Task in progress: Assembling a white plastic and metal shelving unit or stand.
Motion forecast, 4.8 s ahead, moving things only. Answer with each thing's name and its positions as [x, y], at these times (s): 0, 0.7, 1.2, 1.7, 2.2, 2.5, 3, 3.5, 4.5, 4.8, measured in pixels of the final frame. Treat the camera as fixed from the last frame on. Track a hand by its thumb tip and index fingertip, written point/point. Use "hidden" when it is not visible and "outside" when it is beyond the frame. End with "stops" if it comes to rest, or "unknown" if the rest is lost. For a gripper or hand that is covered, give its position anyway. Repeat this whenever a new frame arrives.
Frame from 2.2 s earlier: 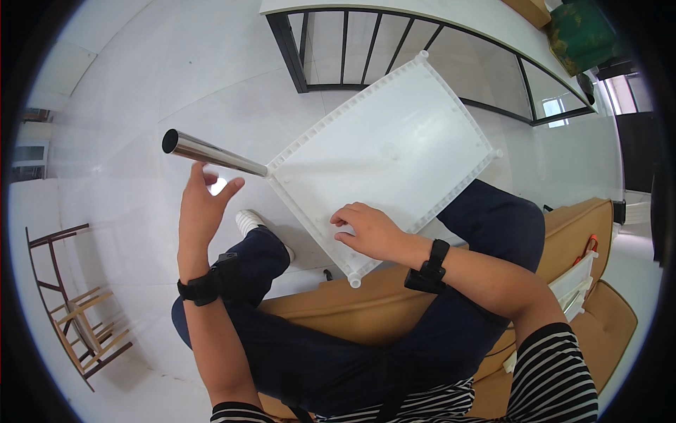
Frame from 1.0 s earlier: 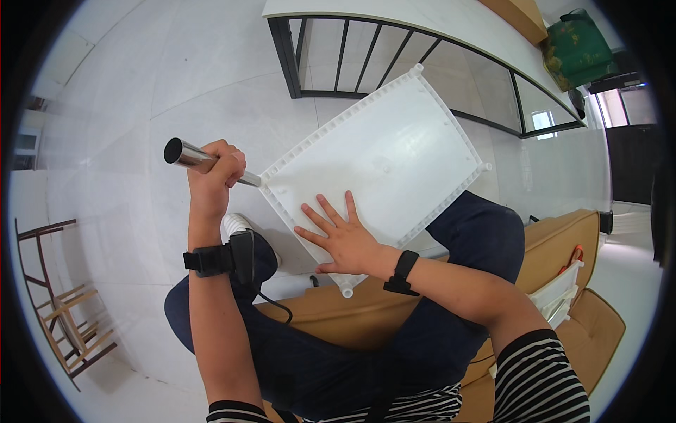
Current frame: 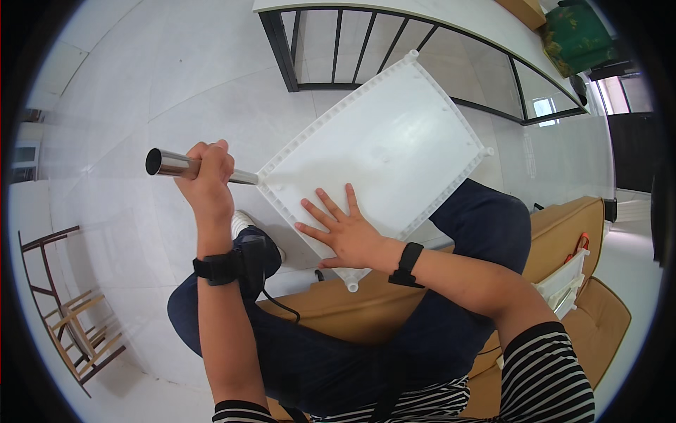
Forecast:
shiny metal tube: [201, 169] [212, 170] [190, 142] [334, 162] [552, 279] [538, 281] [545, 317] [554, 319] hidden hidden
white plastic shelf panel: [373, 162] [373, 162] [373, 162] [373, 162] [373, 162] [373, 162] [373, 162] [374, 159] [376, 147] [386, 136]
white shelf with four metal tubes: hidden hidden hidden hidden hidden hidden hidden hidden [271, 195] [258, 207]
left hand: [217, 142]/[209, 172] [230, 150]/[217, 175] [174, 120]/[181, 121] [313, 135]/[320, 131] [333, 209]/[328, 199] [246, 171]/[256, 168] [263, 195]/[262, 201] [293, 212]/[284, 200] [279, 185]/[285, 157] [343, 224]/[325, 156]
right hand: [321, 267]/[298, 226] [322, 264]/[299, 224] [321, 261]/[301, 216] [368, 238]/[374, 233] [547, 277]/[539, 282] [525, 273]/[519, 278] [519, 318]/[513, 321] [541, 329]/[536, 335] [362, 253]/[336, 215] [371, 230]/[367, 179]

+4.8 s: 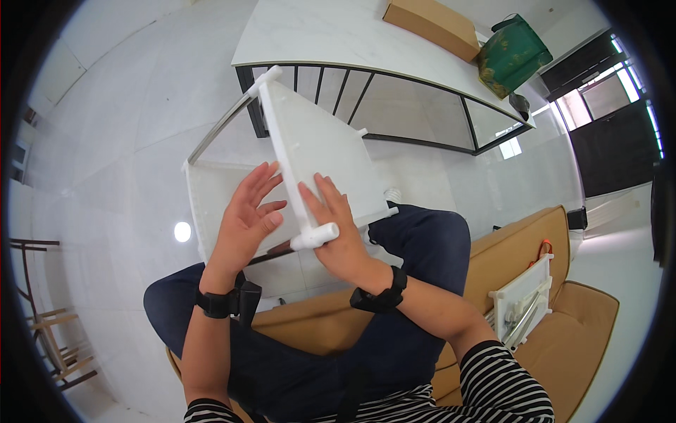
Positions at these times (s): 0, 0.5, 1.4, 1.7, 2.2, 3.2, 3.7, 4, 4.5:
white plastic shelf panel: [322, 161] [323, 159] [328, 185] [325, 190] [325, 190] [320, 187] [324, 190] [323, 188] [347, 200]
white shelf with four metal tubes: [224, 206] [221, 179] [216, 191] [212, 194] [210, 195] [218, 201] [212, 197] [221, 199] [219, 179]
left hand: [279, 210]/[271, 168] [285, 222]/[284, 208] [292, 255]/[288, 255] [287, 262]/[282, 262] [293, 266]/[284, 264] [290, 243]/[284, 250] [265, 247]/[260, 247] [282, 260]/[274, 256] [219, 242]/[213, 245]
right hand: [311, 232]/[301, 186] [313, 214]/[328, 167] [333, 254]/[329, 244] [328, 263]/[326, 253] [328, 263]/[326, 252] [326, 248]/[326, 245] [322, 249]/[322, 242] [322, 247]/[322, 240] [353, 215]/[354, 205]

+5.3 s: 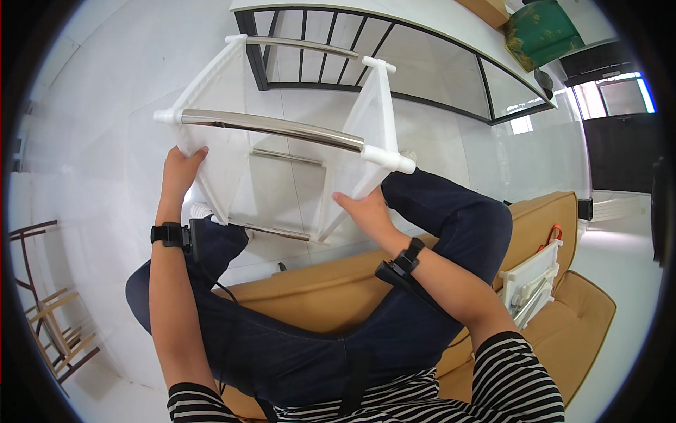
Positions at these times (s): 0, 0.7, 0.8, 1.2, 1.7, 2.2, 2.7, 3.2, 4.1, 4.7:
white plastic shelf panel: [362, 148] [366, 138] [366, 138] [361, 134] [329, 122] [300, 119] [249, 116] [252, 119] [263, 121] [256, 111]
white shelf with four metal tubes: [214, 137] [209, 140] [210, 140] [211, 144] [197, 151] [197, 152] [196, 172] [218, 203] [267, 156] [272, 150]
left hand: [203, 153]/[198, 146] [198, 164]/[197, 150] [202, 163]/[200, 150] [205, 165]/[203, 151] [174, 171]/[176, 161] [167, 185]/[168, 176] [158, 189]/[157, 182] [204, 197]/[202, 192] [304, 240]/[302, 231] [290, 215]/[279, 211]
right hand: [336, 195]/[357, 168] [363, 173]/[370, 162] [360, 173]/[366, 162] [352, 181]/[360, 162] [350, 148]/[352, 139] [342, 188]/[342, 209] [321, 189]/[324, 200] [317, 173]/[327, 174] [307, 178]/[311, 179] [302, 166]/[294, 166]

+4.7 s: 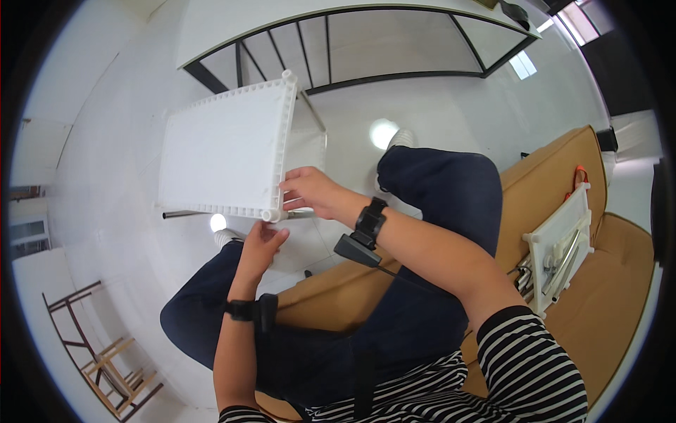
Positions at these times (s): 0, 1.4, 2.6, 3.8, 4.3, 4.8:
white plastic shelf panel: [225, 150] [239, 145] [229, 186] [241, 182] [247, 178] [246, 183]
white shelf with four metal tubes: [259, 174] [264, 212] [271, 214] [282, 212] [291, 206] [295, 203]
left hand: [285, 230]/[278, 227] [307, 220]/[292, 200] [209, 230]/[230, 226] [261, 213]/[250, 203] [322, 188]/[307, 178] [319, 188]/[307, 180]
right hand: [279, 185]/[275, 185] [276, 157]/[270, 161] [327, 173]/[336, 156] [316, 190]/[318, 181] [312, 188]/[315, 186] [312, 191]/[314, 188]

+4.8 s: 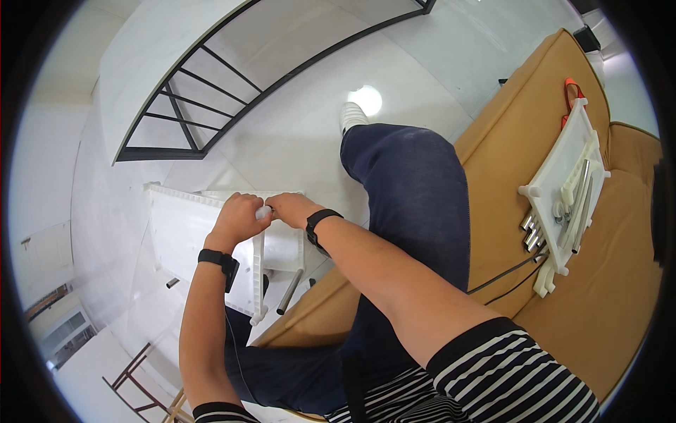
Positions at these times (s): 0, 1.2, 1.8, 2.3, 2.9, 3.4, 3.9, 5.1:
white plastic shelf panel: [204, 241] [205, 254] [211, 269] [211, 266] [215, 262] [220, 255] [211, 271] [481, 70]
white shelf with four metal tubes: [264, 231] [251, 230] [246, 228] [242, 226] [240, 225] [238, 225] [239, 219] [242, 216]
left hand: [270, 216]/[258, 212] [269, 219]/[255, 216] [270, 219]/[252, 220] [257, 222]/[242, 217] [250, 213]/[234, 219] [227, 219]/[220, 222] [177, 237]/[169, 242] [285, 397]/[292, 398]
right hand: [270, 217]/[274, 211] [270, 220]/[271, 214] [272, 221]/[272, 217] [260, 219]/[261, 216] [255, 218]/[258, 217] [256, 220]/[257, 216] [265, 208]/[268, 195] [561, 235]/[551, 180]

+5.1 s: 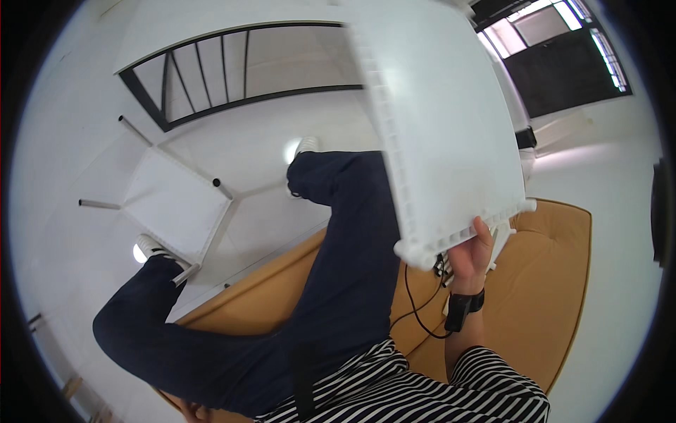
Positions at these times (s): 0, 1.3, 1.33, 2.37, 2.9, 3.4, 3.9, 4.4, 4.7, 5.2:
white plastic shelf panel: [438, 122] [514, 220] [513, 220] [490, 216] stops
white shelf with four metal tubes: [176, 205] [176, 205] [176, 205] [177, 197] [185, 202] [209, 198] [190, 230] [167, 232] [166, 224] [169, 211]
left hand: [194, 398]/[202, 401] [249, 389]/[249, 388] [249, 391]/[249, 390] [192, 265]/[181, 254] [187, 277]/[184, 275] [169, 210]/[170, 216] [190, 239]/[180, 241] [153, 242]/[141, 225] [137, 245]/[119, 219] [125, 210]/[117, 183]
right hand: [477, 220]/[469, 194] [523, 240]/[511, 234] [522, 240]/[509, 235] [376, 150]/[371, 155] [221, 163]/[225, 136] [182, 257]/[194, 252] [166, 206]/[186, 211] [194, 156]/[182, 180] [188, 163]/[161, 194] [178, 202]/[170, 174]

